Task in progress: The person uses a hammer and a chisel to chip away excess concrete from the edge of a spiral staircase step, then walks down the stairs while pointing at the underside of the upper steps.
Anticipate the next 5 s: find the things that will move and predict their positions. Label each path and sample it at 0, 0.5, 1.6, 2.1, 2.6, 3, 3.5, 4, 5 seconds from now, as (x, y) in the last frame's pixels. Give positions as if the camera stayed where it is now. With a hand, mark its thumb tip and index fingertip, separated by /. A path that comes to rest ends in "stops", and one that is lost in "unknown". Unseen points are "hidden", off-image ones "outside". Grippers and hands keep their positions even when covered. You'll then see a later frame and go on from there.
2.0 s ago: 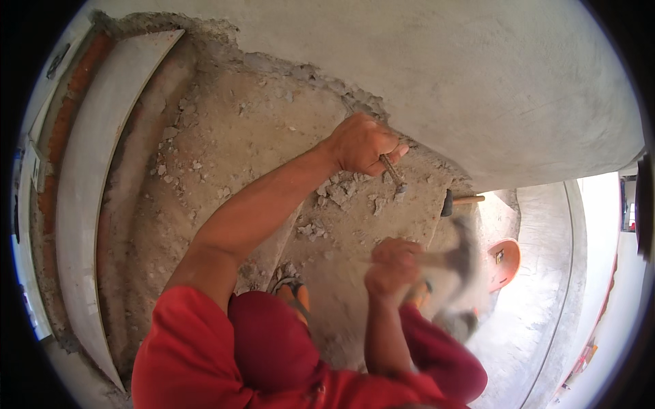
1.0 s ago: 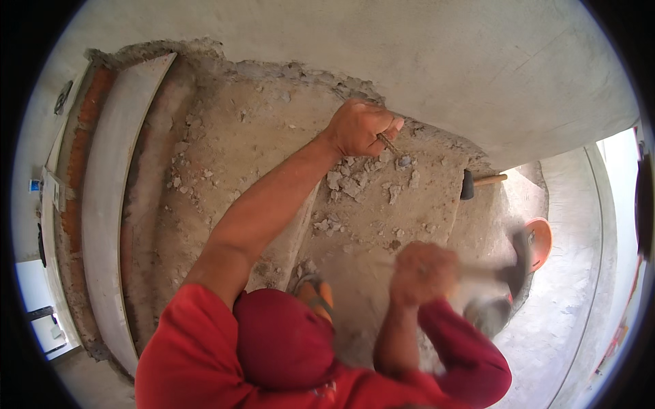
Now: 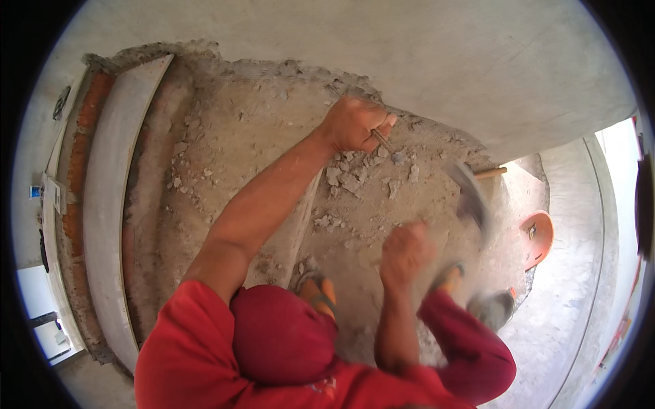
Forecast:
claw hammer with wooden handle: (458, 210) (470, 296) (433, 180) (494, 250) (428, 177) (428, 187) (457, 212) (428, 251) (398, 201)
steel rod chisel: (379, 137) (383, 133) (392, 122) (392, 122) (393, 119) (386, 124) (385, 128) (359, 154) (364, 144)
left hand: (394, 122)/(369, 129) (398, 120)/(377, 127) (402, 109)/(383, 118) (399, 110)/(381, 118) (397, 111)/(387, 116) (387, 118)/(378, 122) (385, 127)/(374, 131) (374, 143)/(352, 143) (378, 130)/(360, 135)
right hand: (407, 232)/(403, 238) (428, 245)/(409, 250) (404, 201)/(397, 221) (432, 221)/(418, 235) (424, 204)/(409, 213) (403, 209)/(394, 224) (438, 219)/(415, 230) (381, 237)/(368, 243) (369, 230)/(365, 237)

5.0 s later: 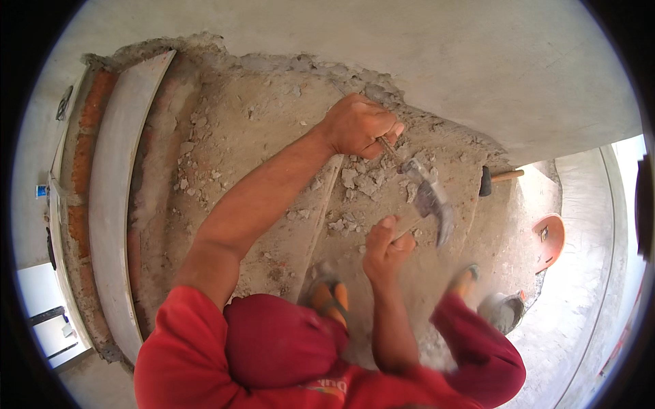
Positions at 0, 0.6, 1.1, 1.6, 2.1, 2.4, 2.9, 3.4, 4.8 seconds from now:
claw hammer with wooden handle: (420, 208) (461, 266) (468, 237) (462, 255) (477, 235) (456, 191) (464, 243) (451, 236) (387, 155)
steel rod chisel: (385, 145) (390, 135) (383, 130) (386, 132) (385, 125) (387, 120) (370, 127) (345, 117) (339, 130)
left hand: (400, 131)/(381, 135) (403, 122)/(383, 128) (392, 121)/(375, 124) (394, 122)/(379, 126) (392, 116)/(378, 121) (392, 109)/(381, 113) (383, 114)/(364, 123) (360, 96)/(336, 110) (356, 106)/(333, 115)
right hand: (389, 237)/(383, 244) (400, 229)/(388, 242) (419, 242)/(400, 257) (420, 240)/(404, 252) (431, 228)/(414, 241) (414, 210)/(405, 224) (421, 235)/(402, 237) (405, 230)/(387, 235) (375, 191)/(373, 206)

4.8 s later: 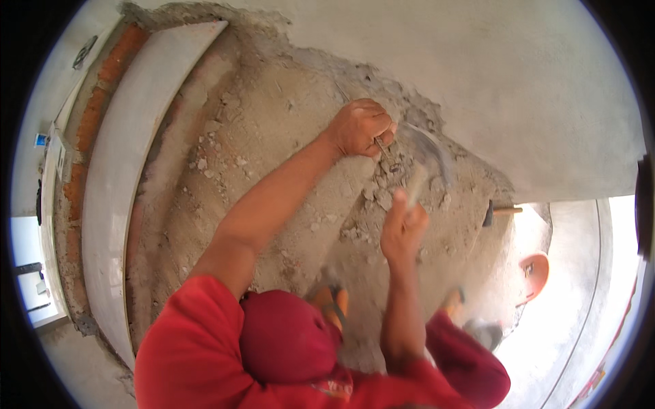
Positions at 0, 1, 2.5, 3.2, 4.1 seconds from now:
claw hammer with wooden handle: (418, 177) (430, 291) (472, 286) (429, 239) (455, 250)
steel rod chisel: (380, 144) (367, 142) (425, 187) (415, 182) (429, 178)
left hand: (401, 126)/(376, 129) (353, 141)/(373, 120) (447, 173)/(425, 175) (436, 165)/(415, 170) (454, 158)/(425, 165)
right hand: (401, 208)/(395, 222) (431, 314)/(436, 320) (434, 286)/(438, 288) (409, 257)/(406, 260) (425, 267)/(422, 273)

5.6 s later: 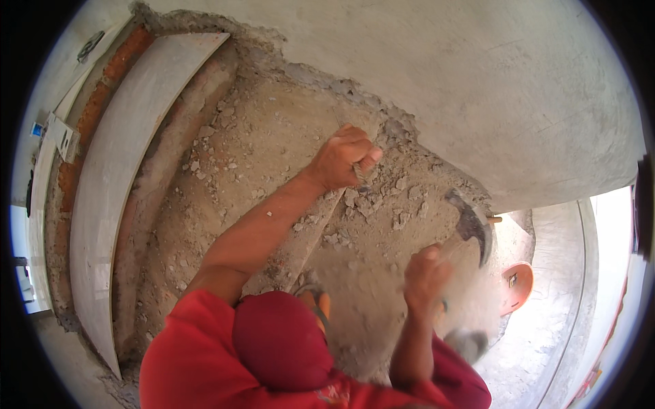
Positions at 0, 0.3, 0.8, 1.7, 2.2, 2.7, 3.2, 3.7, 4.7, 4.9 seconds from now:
claw hammer with wooden handle: (457, 236) (415, 258) (452, 286) (447, 215) (488, 312) (418, 174) (504, 298) (474, 260) (464, 219) (418, 182)
steel rod chisel: (358, 172) (340, 157) (363, 130) (369, 149) (374, 125) (369, 125) (371, 119) (368, 139) (378, 130) (370, 128)
left hand: (383, 154)/(363, 159) (366, 135)/(345, 145) (375, 106)/(358, 126) (384, 122)/(365, 137) (380, 98)/(363, 118) (376, 95)/(359, 117) (381, 92)/(361, 112) (381, 120)/(362, 135) (384, 128)/(378, 134) (379, 127)/(373, 132)
right hand: (426, 252)/(417, 260) (383, 258)/(387, 261) (390, 248)/(387, 243) (396, 214)/(394, 230) (426, 242)/(407, 245) (404, 192)/(398, 215) (431, 227)/(410, 243) (430, 263)/(414, 249) (418, 215)/(403, 232) (405, 201)/(394, 222)

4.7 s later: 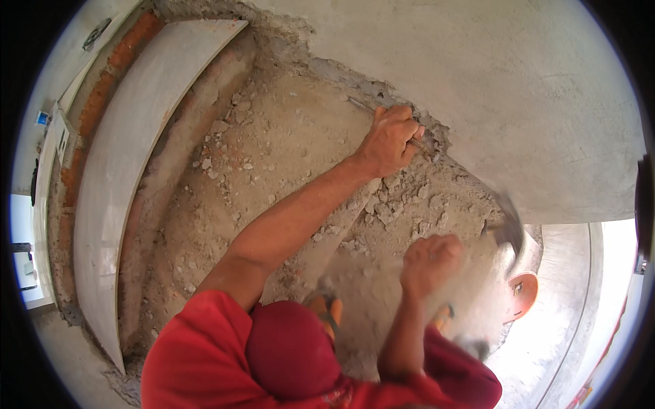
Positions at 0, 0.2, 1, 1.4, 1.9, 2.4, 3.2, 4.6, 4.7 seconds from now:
claw hammer with wooden handle: (489, 241) (446, 197) (457, 224) (449, 246) (419, 221) (419, 203) (442, 230) (480, 167) (477, 143)
steel rod chisel: (409, 137) (400, 134) (375, 147) (378, 150) (376, 156) (380, 147) (356, 171) (295, 104) (297, 103)
left hand: (415, 135)/(409, 142) (410, 133)/(404, 139) (396, 129)/(370, 139) (398, 136)/(367, 138) (391, 142)/(365, 141) (388, 133)/(369, 132) (377, 151)/(361, 153) (322, 93)/(322, 102) (323, 92)/(322, 98)
right hand: (444, 232)/(426, 248) (432, 217)/(417, 236) (431, 238)/(413, 254) (400, 250)/(394, 251) (398, 229)/(400, 234) (400, 229)/(399, 230) (416, 232)/(406, 245) (456, 201)/(453, 221) (466, 188)/(463, 205)

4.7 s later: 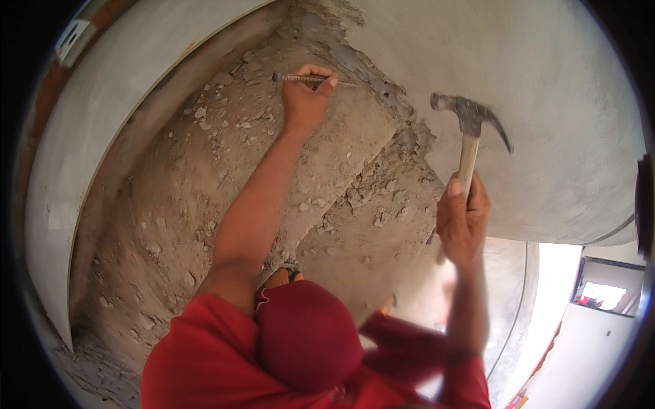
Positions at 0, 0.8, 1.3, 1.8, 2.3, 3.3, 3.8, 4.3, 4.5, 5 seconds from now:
claw hammer with wooden handle: (469, 153) (368, 33) (317, 54) (310, 59) (369, 33) outside (393, 49) (396, 191) (377, 177) (380, 169)
steel rod chisel: (309, 79) (323, 77) (336, 71) (342, 72) (353, 70) (361, 58) (360, 67) (267, 95) (250, 103) (263, 80)
left hand: (337, 76)/(334, 81) (342, 78)/(344, 78) (349, 76)/(353, 76) (352, 80)/(356, 81) (361, 78)/(363, 79) (367, 72)/(367, 74) (362, 74)/(361, 78) (290, 95)/(284, 108) (264, 93)/(260, 110) (275, 83)/(270, 95)
right hand: (456, 182)/(447, 196) (420, 65)/(432, 62) (371, 78)/(396, 71) (365, 83)/(397, 80) (379, 79)/(404, 75) (401, 45)/(425, 60) (420, 85)/(439, 101) (409, 213)/(415, 217) (392, 205)/(403, 203) (396, 188)/(406, 187)

